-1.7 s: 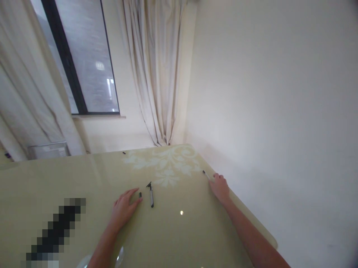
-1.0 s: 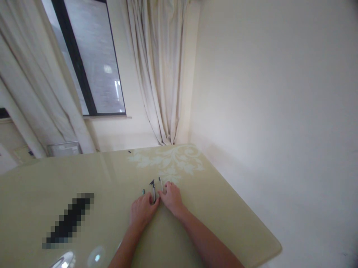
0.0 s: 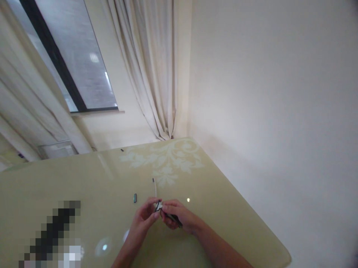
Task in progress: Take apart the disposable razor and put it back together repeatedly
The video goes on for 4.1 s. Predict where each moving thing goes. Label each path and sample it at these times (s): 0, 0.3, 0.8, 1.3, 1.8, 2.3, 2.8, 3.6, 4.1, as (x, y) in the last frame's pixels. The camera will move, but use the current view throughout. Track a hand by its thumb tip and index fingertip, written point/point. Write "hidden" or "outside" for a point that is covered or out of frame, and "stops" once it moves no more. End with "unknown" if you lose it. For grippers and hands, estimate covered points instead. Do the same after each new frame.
black and silver razor handle: (169, 215) (173, 211) (210, 182) (197, 187) (181, 201) (180, 200) (180, 202) (177, 205) (177, 206)
razor blade cartridge: (158, 205) (152, 199) (198, 181) stops
razor blade cartridge: (135, 198) (135, 198) (135, 198) (135, 198) (151, 196) (167, 201) (163, 200) stops
left hand: (159, 212)/(160, 201) (157, 204)/(157, 195) (199, 186)/(196, 178) (141, 200)/(139, 190) (150, 200)/(151, 192) (166, 204)/(167, 196) (163, 205)/(166, 196) (164, 208)/(166, 196) (165, 209)/(165, 197)
right hand: (162, 206)/(165, 219) (171, 195)/(168, 209) (218, 169)/(209, 177) (199, 173)/(193, 182) (171, 194)/(171, 200) (166, 205)/(170, 204) (171, 203)/(170, 202) (168, 205)/(165, 206) (167, 206)/(166, 215)

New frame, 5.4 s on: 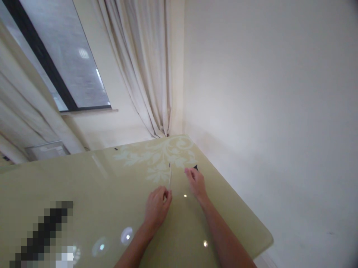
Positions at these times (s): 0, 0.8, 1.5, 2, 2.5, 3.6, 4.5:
white toothbrush: (170, 180) (170, 183) (170, 186) (166, 188) (165, 187) (157, 193) (156, 197)
razor blade cartridge: hidden (178, 181) (163, 196) (162, 200) (159, 196) (148, 192) (149, 192)
left hand: (169, 191)/(168, 199) (178, 184)/(176, 179) (163, 199)/(161, 199) (165, 204)/(164, 193) (162, 202)/(161, 190) (152, 195)/(152, 186) (153, 196)/(153, 187)

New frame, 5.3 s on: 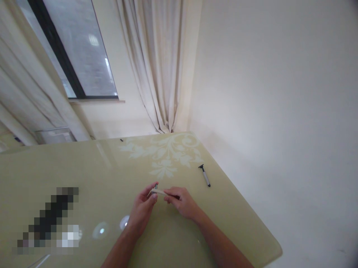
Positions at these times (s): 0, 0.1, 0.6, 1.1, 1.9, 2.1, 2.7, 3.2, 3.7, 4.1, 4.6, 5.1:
white toothbrush: (164, 194) (166, 191) (162, 195) (160, 198) (161, 198) (163, 192) (165, 190) (163, 194) (162, 194) (179, 179) (215, 172) (213, 173)
razor blade cartridge: (156, 188) (155, 191) (153, 188) (150, 187) (152, 188) (154, 192) (155, 192) (152, 193) (153, 191) (154, 190) (187, 181) (190, 176)
left hand: (157, 194)/(157, 184) (157, 194)/(157, 185) (153, 192)/(154, 184) (149, 192)/(151, 184) (152, 195)/(153, 185) (153, 197)/(155, 186) (154, 195)/(155, 187) (149, 196)/(154, 187) unknown
right hand: (164, 197)/(159, 196) (164, 193)/(160, 190) (161, 199)/(158, 201) (158, 203)/(153, 205) (159, 201)/(155, 203) (162, 196)/(157, 196) (164, 193)/(159, 186) (162, 196)/(157, 188) (163, 196)/(157, 187) (177, 183)/(173, 173) (213, 172)/(209, 171) (205, 172)/(205, 175)

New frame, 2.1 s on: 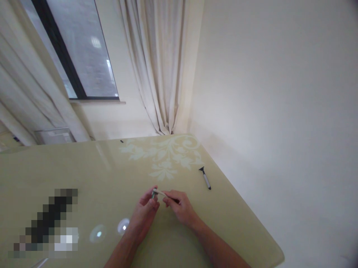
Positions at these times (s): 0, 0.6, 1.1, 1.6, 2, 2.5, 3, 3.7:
black and silver razor handle: (206, 179) (206, 179) (206, 179) (206, 179) (206, 179) (206, 179) (206, 175) (185, 182)
white toothbrush: (165, 194) (166, 193) (165, 197) (163, 197) (181, 182) (216, 174) stops
razor blade cartridge: (154, 194) (155, 194) (152, 196) (153, 193) (154, 191) (187, 183) (190, 178) (135, 190)
razor blade cartridge: (201, 168) (201, 168) (201, 168) (201, 168) (201, 168) (201, 168) (201, 169) (179, 170)
right hand: (162, 198)/(157, 198) (164, 196)/(159, 188) (163, 198)/(157, 189) (163, 198)/(157, 189) (178, 185)/(173, 174) (213, 174)/(210, 173) (205, 174)/(205, 178) (183, 177)/(184, 180)

